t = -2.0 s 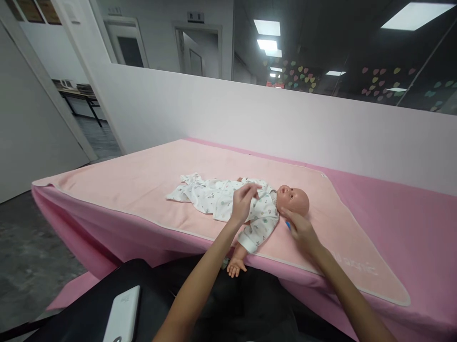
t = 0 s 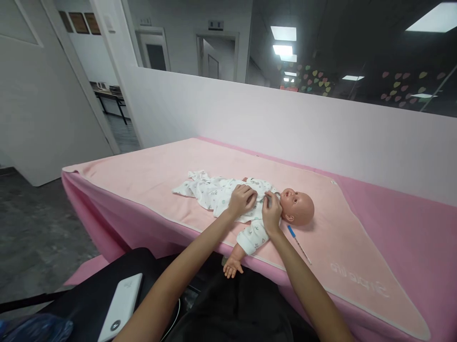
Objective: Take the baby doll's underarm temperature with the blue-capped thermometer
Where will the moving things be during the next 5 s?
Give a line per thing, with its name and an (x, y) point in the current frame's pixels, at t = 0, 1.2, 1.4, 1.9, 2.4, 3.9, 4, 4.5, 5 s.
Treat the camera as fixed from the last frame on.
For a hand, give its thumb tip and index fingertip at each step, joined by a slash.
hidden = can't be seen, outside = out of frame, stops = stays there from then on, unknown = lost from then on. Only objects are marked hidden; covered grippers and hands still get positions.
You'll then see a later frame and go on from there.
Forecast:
right hand: (268, 197)/(264, 193) (266, 199)/(260, 199) (265, 200)/(259, 200) (265, 200)/(259, 200) (262, 200)/(259, 195) (261, 199)/(258, 198) (261, 199)/(258, 198) (262, 200)/(258, 198) (258, 200)/(257, 199)

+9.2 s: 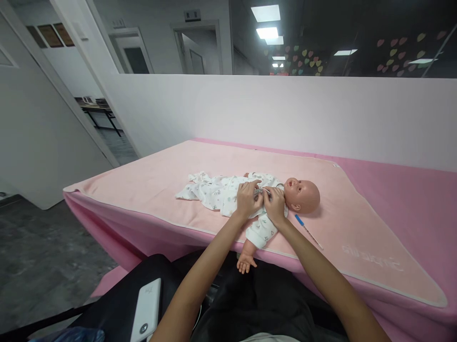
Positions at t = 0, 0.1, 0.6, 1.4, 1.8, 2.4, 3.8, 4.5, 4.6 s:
doll's white patterned onesie: (232, 194) (232, 194) (232, 193) (232, 194) (232, 194) (232, 194) (231, 194) (227, 195) (238, 201)
left hand: (259, 193)/(261, 183) (259, 193)/(262, 183) (257, 192)/(262, 186) (258, 193)/(264, 188) (259, 192)/(263, 190) (257, 193)/(261, 187) (258, 191)/(260, 192) (252, 192)/(252, 191) (246, 192)/(245, 191)

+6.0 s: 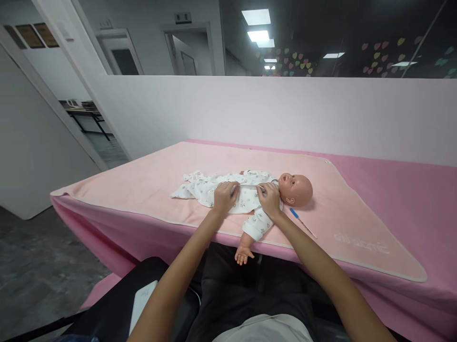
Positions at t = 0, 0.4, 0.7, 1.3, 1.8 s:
blue-capped thermometer: (303, 223) (303, 223) (303, 223) (304, 223) (277, 182)
left hand: (237, 187)/(239, 187) (228, 184)/(232, 179) (249, 173)/(251, 174) (255, 174)/(254, 179) (252, 165)/(257, 164)
right hand: (259, 187)/(257, 189) (266, 187)/(259, 184) (303, 213)/(300, 212) (320, 231)/(316, 232) (292, 184)/(289, 187)

